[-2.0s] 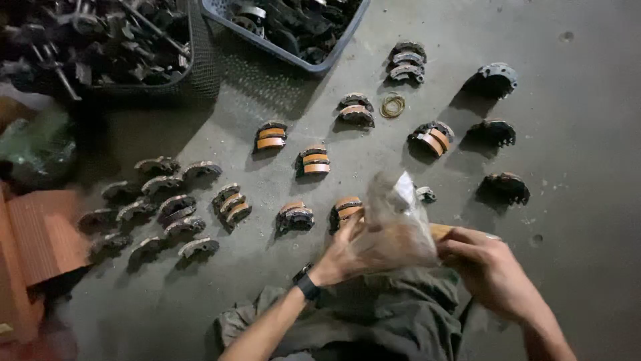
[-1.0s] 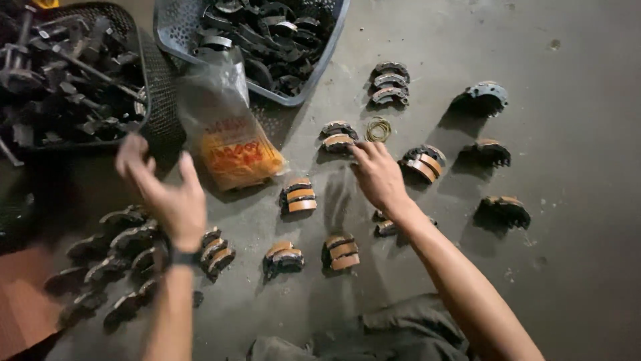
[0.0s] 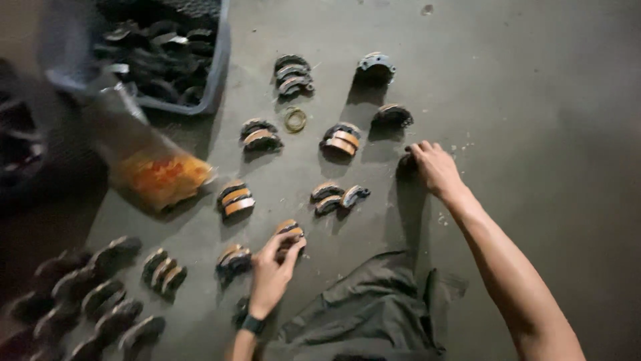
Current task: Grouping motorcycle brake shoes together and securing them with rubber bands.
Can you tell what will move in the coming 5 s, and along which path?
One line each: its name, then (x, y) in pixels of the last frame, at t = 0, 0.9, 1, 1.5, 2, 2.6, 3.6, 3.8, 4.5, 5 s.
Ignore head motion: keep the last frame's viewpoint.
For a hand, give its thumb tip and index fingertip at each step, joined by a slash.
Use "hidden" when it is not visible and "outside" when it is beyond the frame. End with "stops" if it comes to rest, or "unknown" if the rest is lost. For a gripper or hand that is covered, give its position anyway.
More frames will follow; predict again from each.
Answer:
set of three orange-lined brake shoes: (413, 162) (400, 173) (400, 175) (289, 270) (254, 244) (252, 235) (313, 278) (243, 234) (259, 221) (265, 232)
left hand: (298, 245)/(292, 237) (309, 249)/(315, 248) (315, 250)/(323, 251) (282, 238)/(302, 244) (265, 249)/(275, 232) (267, 240)/(274, 236) (329, 302)/(329, 287) (266, 232)/(266, 232) (276, 222)/(278, 212) (283, 238)/(283, 229)
right hand: (421, 162)/(414, 144) (404, 176)/(394, 165) (401, 180)/(393, 167) (307, 285)/(276, 277) (306, 128)/(300, 123) (302, 129)/(303, 127) (260, 240)/(263, 236) (303, 231)/(311, 240) (319, 243)/(309, 230) (293, 265)/(287, 253)

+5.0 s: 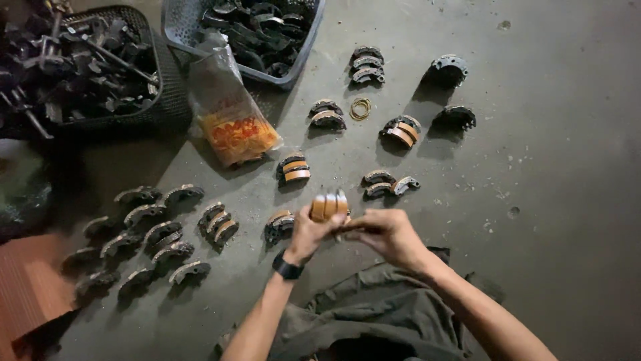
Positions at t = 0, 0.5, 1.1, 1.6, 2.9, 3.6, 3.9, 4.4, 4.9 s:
set of three orange-lined brake shoes: (329, 207) (366, 251) (354, 152) stops
set of three orange-lined brake shoes: (402, 131) (402, 131) (402, 131) (398, 138) (311, 188) (310, 190) (313, 192) (354, 238) (309, 204)
yellow rubber band: hidden hidden hidden hidden (377, 121) (381, 103) stops
left hand: (341, 218)/(340, 211) (365, 260)/(372, 252) (329, 190)/(324, 178) (346, 198)/(346, 192) (323, 203)/(330, 195) (325, 201)/(332, 197) (329, 201)/(337, 200) (365, 255)/(376, 243) (310, 191)/(315, 188)
right hand: (352, 238)/(348, 226) (346, 240)/(341, 233) (345, 164)/(380, 128) (393, 154)/(413, 132) (374, 119)/(376, 115) (381, 128)/(379, 124) (350, 190)/(348, 184) (343, 204)/(349, 202) (369, 192)/(351, 200)

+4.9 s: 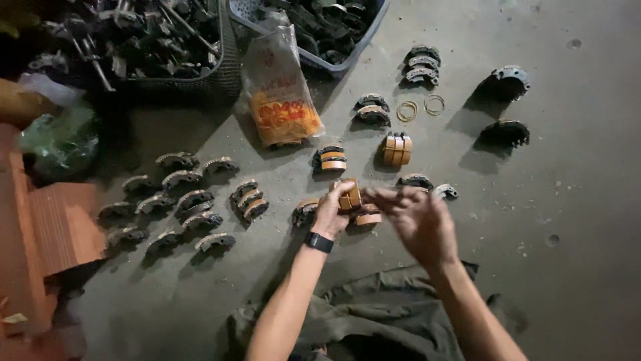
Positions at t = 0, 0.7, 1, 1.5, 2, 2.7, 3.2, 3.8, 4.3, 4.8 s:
set of three orange-lined brake shoes: (347, 196) (364, 207) (406, 259) (390, 187) (444, 142) stops
set of three orange-lined brake shoes: (506, 133) (506, 133) (506, 133) (506, 133) (506, 133) (500, 136) (377, 202) (357, 179) (358, 181) (352, 190)
yellow rubber band: (434, 104) (434, 104) (434, 104) (434, 104) (434, 104) (434, 104) (434, 104) (431, 114) (398, 168) (382, 201)
left hand: (346, 182)/(350, 180) (371, 218)/(371, 208) (396, 286)/(410, 263) (376, 188)/(389, 186) (403, 206)/(396, 180) (383, 193)/(387, 193) (365, 178)/(393, 189) (364, 194)/(371, 188) (355, 184)/(363, 183) (363, 202)/(360, 194)
right hand: (417, 193)/(395, 198) (389, 229)/(383, 215) (376, 233)/(372, 225) (378, 213)/(392, 181) (432, 160)/(457, 136) (494, 142)/(490, 137) (386, 219)/(366, 200) (446, 109)/(449, 111) (399, 174)/(401, 171) (389, 204)/(387, 193)

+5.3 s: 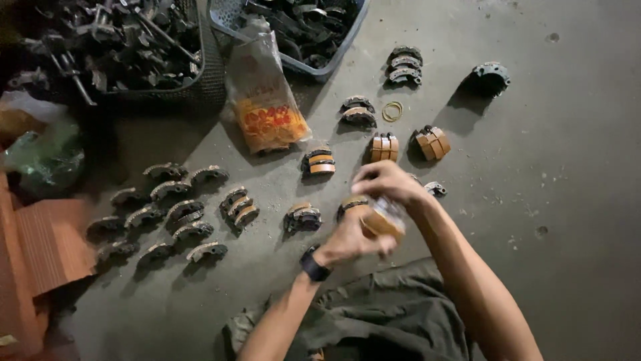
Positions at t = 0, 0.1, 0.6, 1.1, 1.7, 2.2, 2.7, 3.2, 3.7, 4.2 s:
set of three orange-lined brake shoes: (384, 221) (352, 195) (341, 192) (367, 213) (370, 187) (412, 178) (503, 156) stops
set of three orange-lined brake shoes: (429, 188) (429, 188) (429, 188) (429, 188) (429, 188) (429, 188) (429, 188) (418, 188) (409, 188) (407, 184)
left hand: (393, 254)/(401, 242) (365, 203)/(359, 192) (337, 184)/(347, 188) (374, 231)/(377, 217) (371, 193)/(377, 190) (378, 202)/(388, 186) (379, 212)/(378, 190) (374, 208)/(379, 201) (369, 208)/(376, 204) (369, 209)/(379, 214)
right hand: (354, 191)/(355, 191) (372, 187)/(376, 194) (400, 216)/(386, 206) (394, 221)/(392, 215) (385, 199)/(393, 174) (405, 191)/(424, 164) (468, 169)/(497, 150) (426, 205)/(429, 190) (404, 206)/(402, 189) (410, 190)/(407, 178)

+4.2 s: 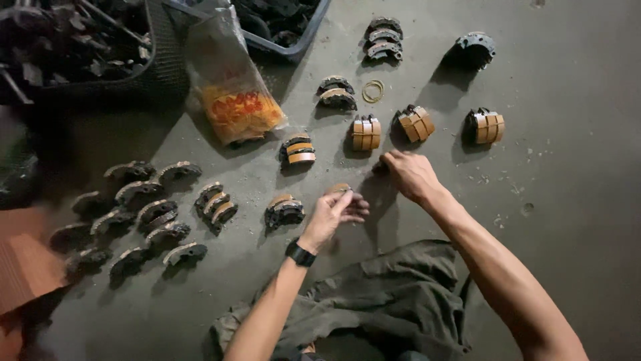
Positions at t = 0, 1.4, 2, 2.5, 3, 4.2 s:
set of three orange-lined brake shoes: (387, 165) (299, 163) (300, 186) (307, 185) (323, 191) (330, 194)
left hand: (348, 193)/(360, 198) (311, 181)/(320, 172) (315, 183)/(324, 177) (328, 193)/(334, 180) (338, 200)/(340, 193) (350, 201)/(349, 196)
right hand: (392, 170)/(388, 157) (379, 98)/(393, 91) (405, 92)/(414, 86) (347, 176)/(344, 170) (353, 189)/(348, 178) (340, 175)/(342, 177)

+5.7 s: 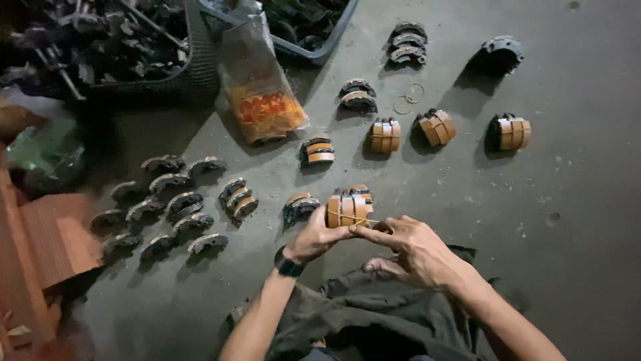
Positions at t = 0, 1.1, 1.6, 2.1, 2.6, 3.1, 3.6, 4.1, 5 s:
set of three orange-lined brake shoes: (348, 210) (383, 186) (446, 186) (469, 173) (493, 158) stops
set of three orange-lined brake shoes: (361, 198) (361, 198) (361, 198) (361, 198) (361, 198) (357, 203) (374, 196) (370, 204) (351, 193)
left hand: (350, 229)/(359, 210) (380, 199)/(387, 197) (399, 224)/(400, 199) (377, 207)/(383, 198) (336, 189)/(347, 188) (334, 210)/(340, 208) (364, 192)/(377, 193) (368, 208)/(375, 205) (356, 200)/(364, 193)
right hand: (369, 266)/(352, 228) (388, 199)/(395, 175) (436, 203)/(461, 178) (465, 139)/(484, 121) (405, 182)/(407, 168) (368, 211)/(366, 189) (368, 216)/(390, 184) (384, 213)/(387, 197) (427, 95)/(434, 93)

